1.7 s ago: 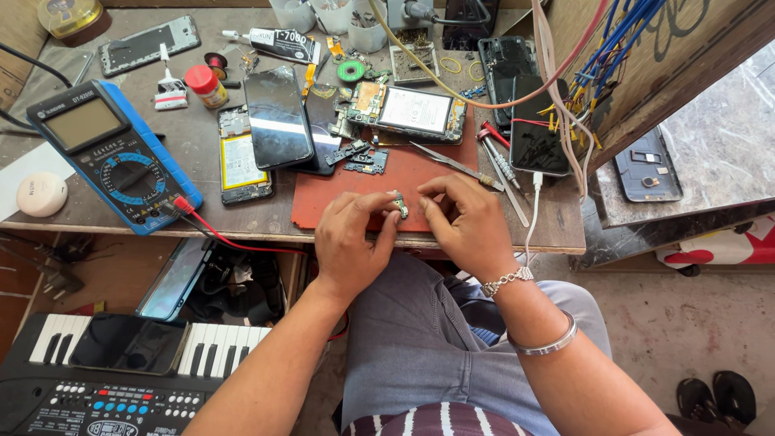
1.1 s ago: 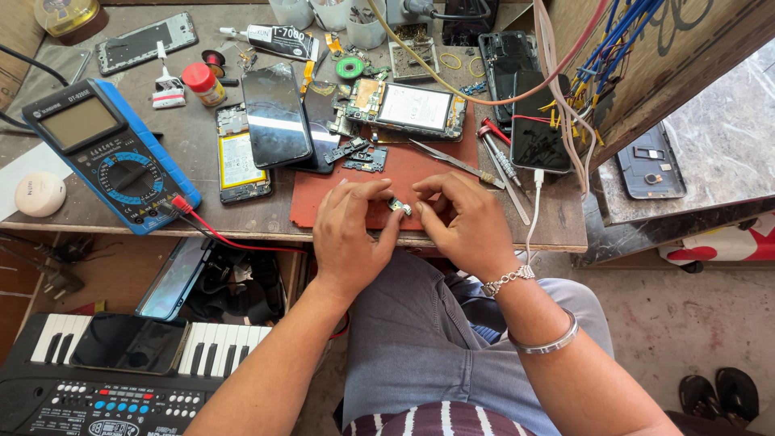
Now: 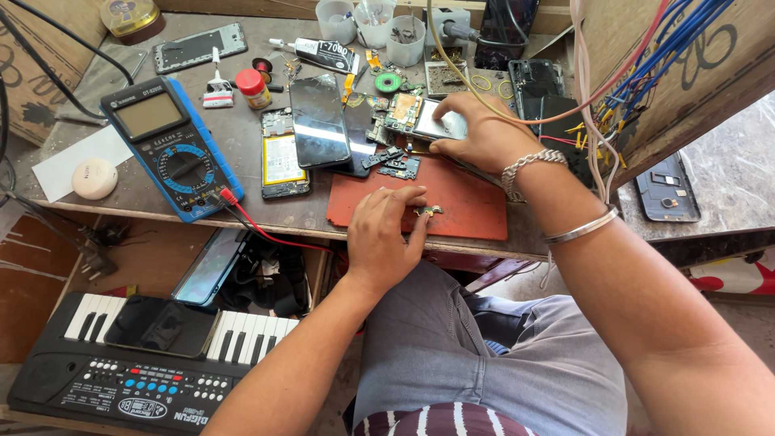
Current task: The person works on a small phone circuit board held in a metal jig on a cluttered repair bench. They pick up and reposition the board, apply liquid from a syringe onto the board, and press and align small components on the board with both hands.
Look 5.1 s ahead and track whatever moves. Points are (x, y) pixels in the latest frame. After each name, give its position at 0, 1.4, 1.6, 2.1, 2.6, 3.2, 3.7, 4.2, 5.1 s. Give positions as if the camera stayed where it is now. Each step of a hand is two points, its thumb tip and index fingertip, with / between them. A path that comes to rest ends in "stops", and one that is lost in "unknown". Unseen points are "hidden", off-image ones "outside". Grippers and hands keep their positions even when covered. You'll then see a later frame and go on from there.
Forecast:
small green circuit board: (427, 211) (433, 212) (431, 210) (438, 207) (433, 205) (437, 203) (441, 203) (443, 210) (442, 212)
opened phone with white battery: (430, 119) (317, 107) (323, 101) stops
metal tweezers: (480, 174) (480, 174) (480, 174) (480, 174) (486, 172) (507, 168) (516, 169) (529, 170) (529, 170)
bunch of dark phone parts: (392, 163) (392, 163) (392, 163) (392, 163) (392, 163) (392, 163) (392, 163) (404, 161) (413, 169)
left hand: (425, 216)/(421, 188) (425, 219)/(424, 197) (427, 214)/(424, 190) (431, 211)/(430, 188) (429, 209)/(426, 185) (432, 208)/(430, 186) (437, 210)/(435, 186) (434, 214)/(436, 194) (434, 216)/(435, 195)
right hand: (436, 152)/(441, 119) (311, 117)/(304, 91) (369, 101)/(356, 84) (473, 131)/(470, 113) (493, 179)/(492, 169) (516, 179)/(519, 171) (518, 179)/(524, 169) (425, 180)/(434, 159) (431, 185)/(437, 158)

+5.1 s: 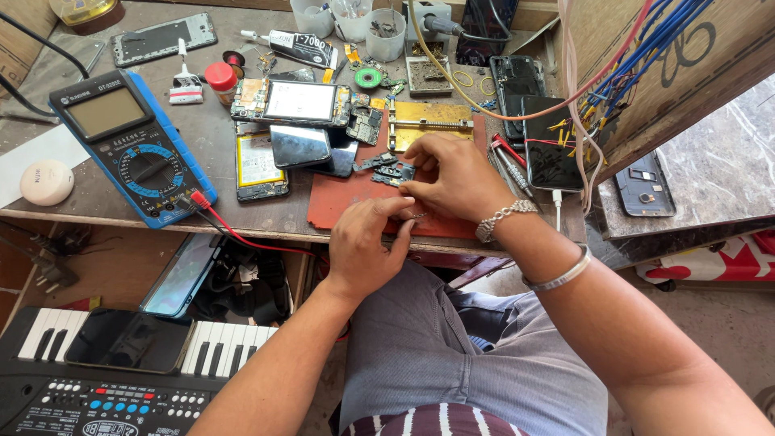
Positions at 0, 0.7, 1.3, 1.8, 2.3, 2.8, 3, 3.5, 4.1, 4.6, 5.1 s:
bunch of dark phone parts: (387, 171) (414, 179) (414, 179) (417, 177) (418, 180) (418, 179) (420, 180) (449, 189) (609, 239) (651, 182) (643, 173)
right hand: (405, 188)/(411, 160) (432, 199)/(438, 166) (424, 169)/(416, 156) (430, 170)/(429, 144) (432, 189)/(432, 154) (426, 198)/(429, 159) (427, 196)/(433, 151) (457, 210)/(477, 152) (617, 261)/(661, 208) (642, 193)/(705, 150) (633, 181)/(693, 145)

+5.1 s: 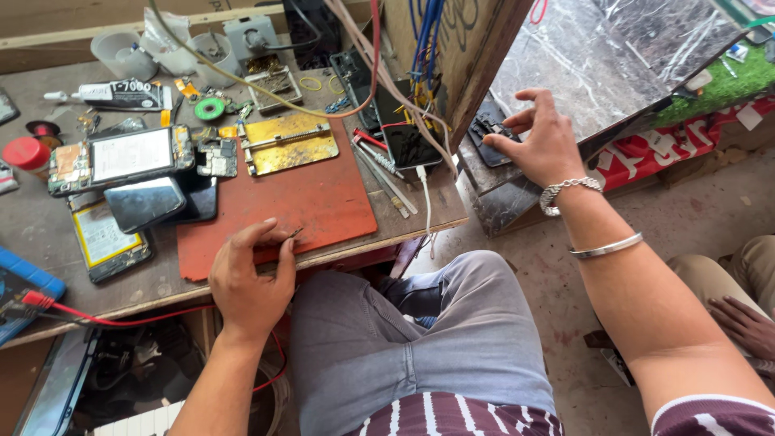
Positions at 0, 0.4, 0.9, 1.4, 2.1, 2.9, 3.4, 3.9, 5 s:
small green circuit board: (294, 234) (278, 222) (279, 226) (264, 232) (233, 225) (245, 228) (243, 229) (246, 230) (248, 233)
brass circuit board jig: (288, 142) (288, 142) (288, 142) (284, 138) (294, 187) (289, 199) (283, 199) (283, 202) (284, 206)
left hand: (286, 240)/(270, 222) (275, 231)/(249, 214) (275, 232)/(259, 215) (263, 239)/(251, 224) (233, 231)/(192, 220) (247, 237)/(213, 227) (247, 241)/(210, 231) (250, 241)/(215, 230) (250, 243)/(224, 234)
right hand: (485, 139)/(519, 94) (471, 175)/(481, 170) (310, 215)/(303, 204) (259, 140)/(252, 130) (286, 190)/(282, 189) (295, 224)/(279, 220) (296, 213)/(283, 212) (286, 222)/(285, 216) (274, 130)/(271, 126)

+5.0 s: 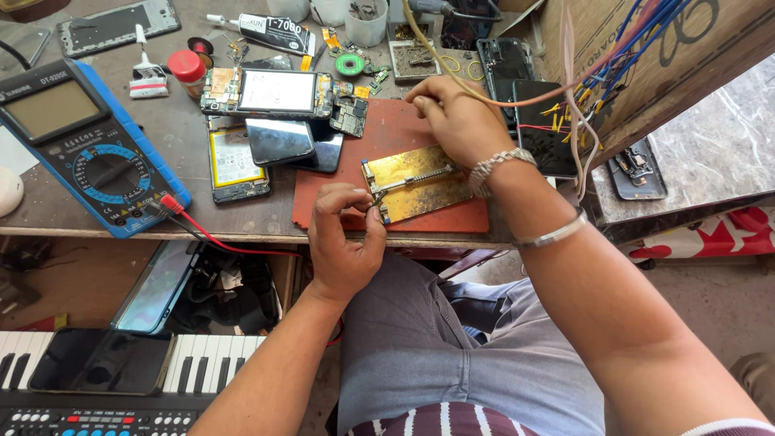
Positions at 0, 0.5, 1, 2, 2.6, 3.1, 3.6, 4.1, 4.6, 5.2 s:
small green circuit board: (377, 200) (372, 196) (372, 197) (385, 193) (387, 194) (416, 170) (406, 187) (391, 186) (383, 186) (381, 187)
left hand: (372, 209)/(358, 194) (365, 208)/(346, 191) (366, 209)/(347, 191) (379, 205)/(342, 181) (392, 215)/(352, 186) (373, 197)/(358, 178) (377, 200)/(366, 172) (378, 210)/(366, 178) (383, 206)/(363, 164) (383, 205)/(367, 166)
right hand: (418, 103)/(413, 98) (418, 215)/(403, 204) (438, 201)/(433, 193) (470, 140)/(465, 129) (406, 200)/(401, 170) (425, 173)/(418, 158) (416, 187)/(416, 178) (404, 186)/(408, 181) (397, 182)/(400, 179) (392, 183)/(396, 181)

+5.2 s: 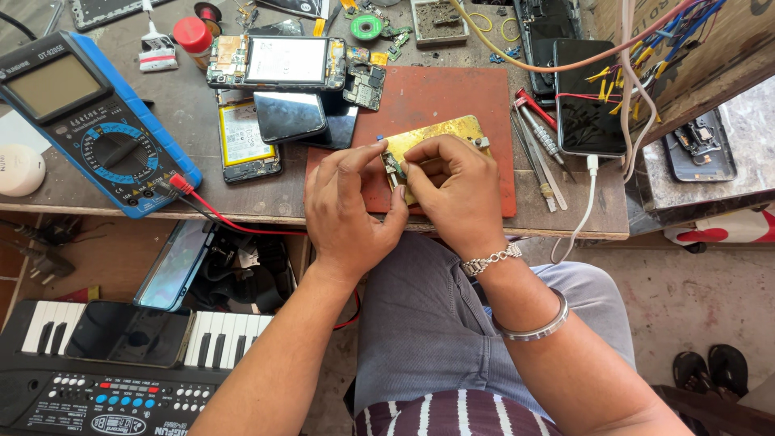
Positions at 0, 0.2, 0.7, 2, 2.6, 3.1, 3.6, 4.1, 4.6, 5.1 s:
left hand: (397, 186)/(378, 143) (397, 186)/(380, 145) (375, 170)/(370, 140) (382, 176)/(379, 134) (394, 192)/(381, 138) (392, 183)/(379, 138) (394, 182)/(383, 146) (392, 184)/(385, 158) (392, 180)/(385, 160) (401, 192)/(383, 147)

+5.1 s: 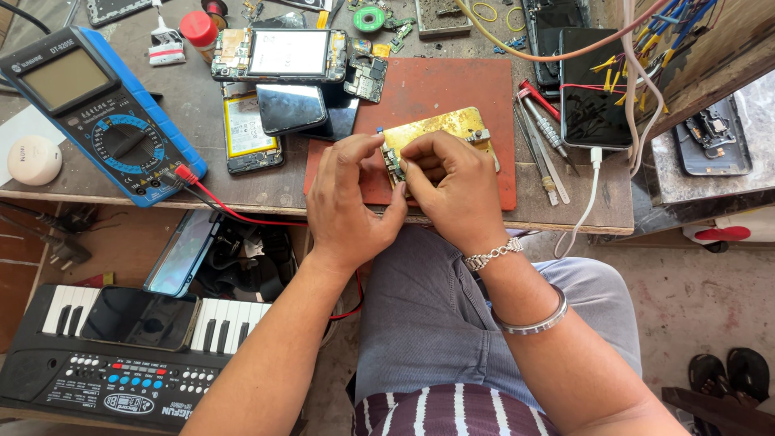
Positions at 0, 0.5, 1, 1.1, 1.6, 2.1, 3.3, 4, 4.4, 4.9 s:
left hand: (398, 183)/(377, 137) (398, 179)/(377, 128) (397, 179)/(376, 129) (397, 178)/(376, 129) (397, 177)/(374, 129) (398, 177)/(374, 129) (399, 176)/(378, 132) (403, 185)/(377, 127) (414, 198)/(372, 114) (413, 196)/(372, 115)
right hand: (405, 161)/(410, 157) (406, 160)/(410, 157) (425, 150)/(422, 144) (435, 145)/(432, 137) (433, 154)/(429, 132) (414, 156)/(407, 141) (419, 155)/(409, 147) (482, 139)/(480, 124) (474, 136)/(472, 126) (479, 132)/(477, 120)

